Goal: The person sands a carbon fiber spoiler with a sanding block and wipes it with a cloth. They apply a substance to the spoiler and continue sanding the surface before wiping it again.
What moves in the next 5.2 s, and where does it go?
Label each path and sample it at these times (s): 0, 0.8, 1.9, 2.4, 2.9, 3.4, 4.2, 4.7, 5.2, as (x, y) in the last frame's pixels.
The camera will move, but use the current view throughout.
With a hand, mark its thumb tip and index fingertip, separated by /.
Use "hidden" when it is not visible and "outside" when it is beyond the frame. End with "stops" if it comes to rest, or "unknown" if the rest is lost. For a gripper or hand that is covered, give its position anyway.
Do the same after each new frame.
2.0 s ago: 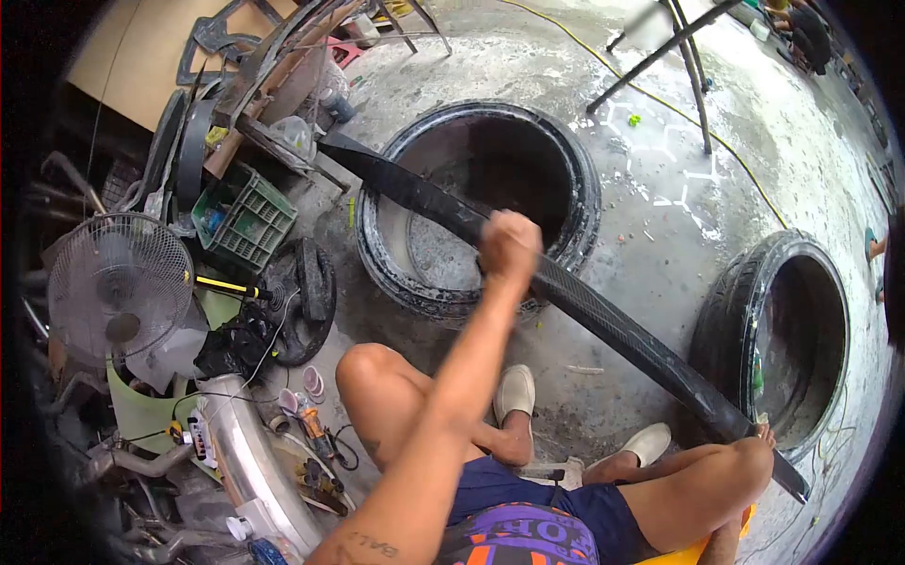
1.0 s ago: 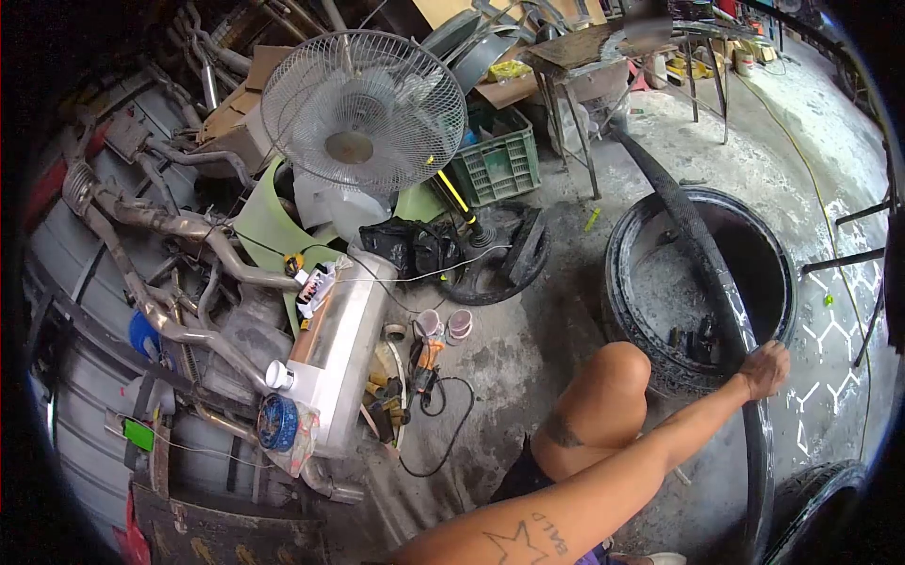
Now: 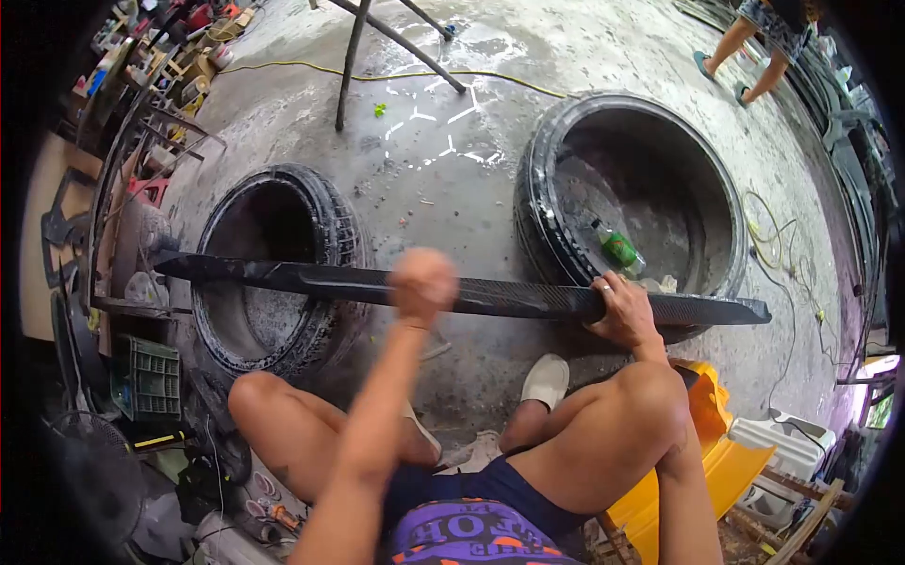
long black carbon fiber spoiler: (474, 297) (476, 294) (499, 298) (489, 299) (476, 295) (476, 295) (463, 276) (461, 280) (437, 281)
left hand: (452, 270)/(444, 278) (581, 283)/(567, 290) (502, 296)/(492, 300) (484, 297)/(474, 301) (466, 302)/(456, 304) (471, 297)/(459, 301) (543, 297)/(534, 299) (554, 300)/(541, 299) (518, 284)/(507, 287)

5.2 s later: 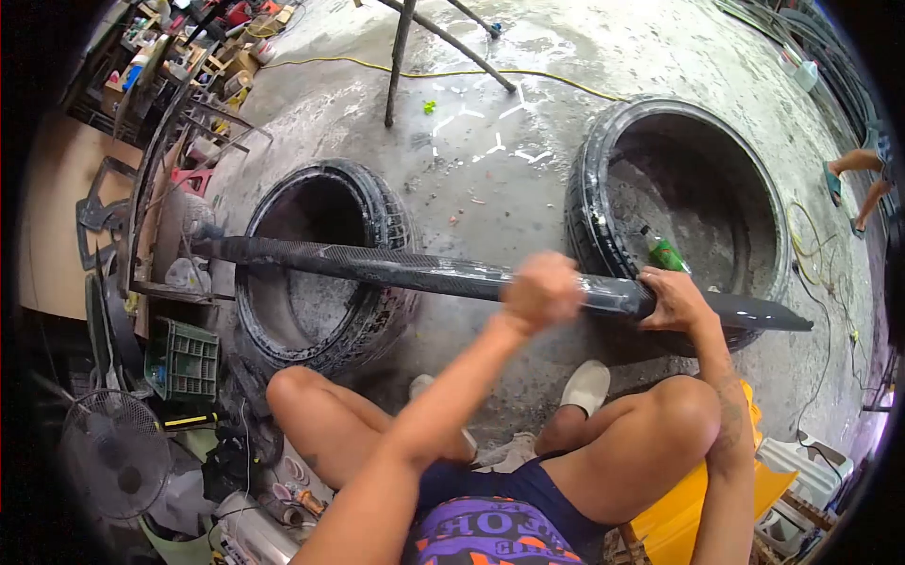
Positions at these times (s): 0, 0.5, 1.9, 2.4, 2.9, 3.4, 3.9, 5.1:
long black carbon fiber spoiler: (488, 282) (539, 292) (480, 286) (486, 290) (513, 296) (539, 300) (524, 299) (516, 297)
left hand: (569, 290)/(558, 293) (524, 275)/(517, 284) (546, 280)/(540, 290) (572, 284)/(562, 296) (583, 302)/(574, 311) (628, 323)/(620, 320) (609, 314)/(600, 311) (602, 315)/(593, 316)
right hand: (643, 322)/(642, 284) (641, 325)/(640, 284) (642, 329)/(642, 288) (640, 329)/(642, 293) (654, 337)/(664, 298) (661, 338)/(676, 301) stops

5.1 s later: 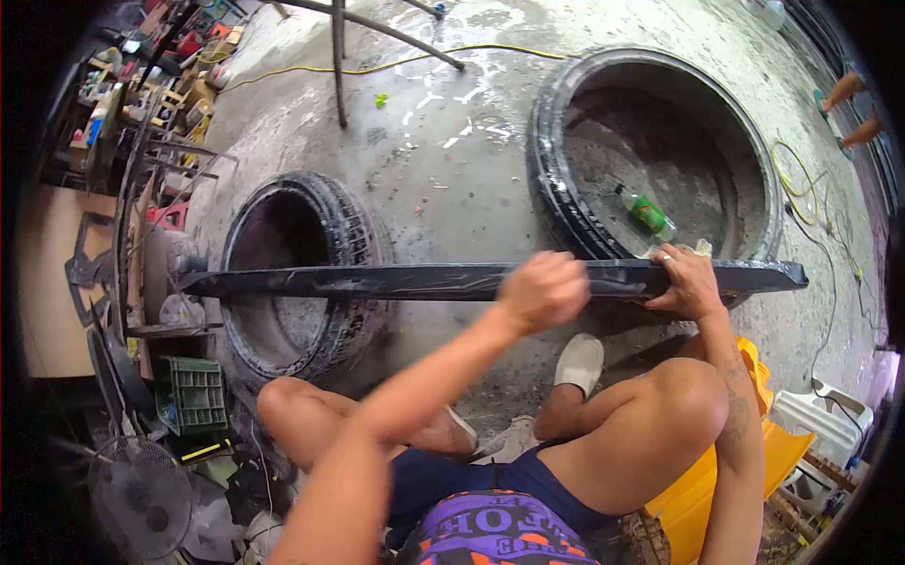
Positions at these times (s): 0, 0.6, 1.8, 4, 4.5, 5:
long black carbon fiber spoiler: (481, 282) (451, 283) (400, 277) (412, 286) stops
sanding block with dark sandpaper: hidden (496, 286) (297, 292) (419, 364) (431, 362) (535, 330)
left hand: (571, 290)/(560, 293) (542, 267)/(532, 276) (313, 254)/(317, 264) (408, 341)/(413, 358) (422, 339)/(423, 355) (533, 301)/(531, 326)
right hand: (651, 302)/(656, 259) (653, 301)/(657, 262) (656, 295)/(660, 259) (631, 292)/(604, 293) (716, 399)/(700, 393) (683, 396)/(670, 391)

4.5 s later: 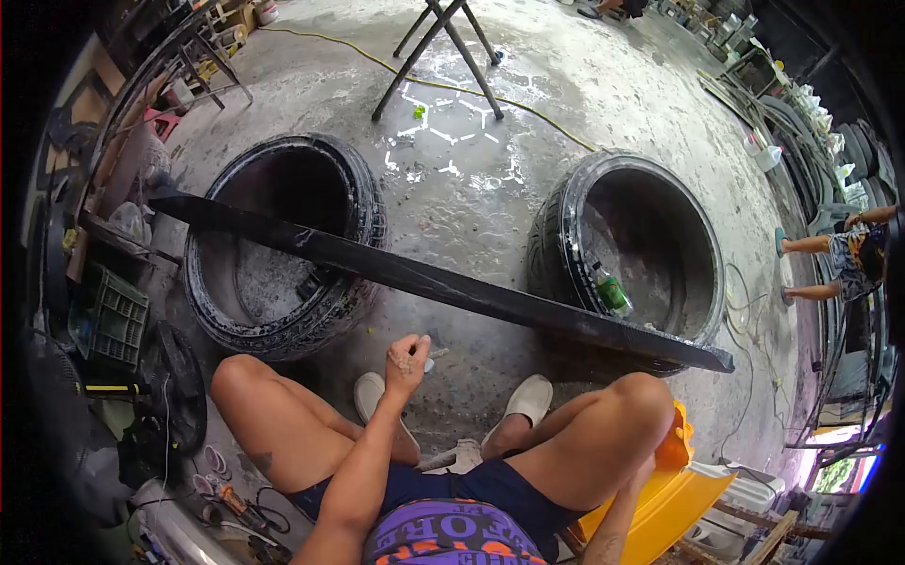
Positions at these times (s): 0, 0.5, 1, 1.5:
sanding block with dark sandpaper: (426, 362) (545, 348) (604, 284) (474, 288)
left hand: (425, 338)/(418, 354) (553, 324)/(541, 345) (590, 247)/(605, 271) (444, 241)/(465, 261)
right hand: (652, 441)/(638, 435) (617, 442)/(605, 437) (632, 295)/(616, 305) (472, 312)/(492, 292)

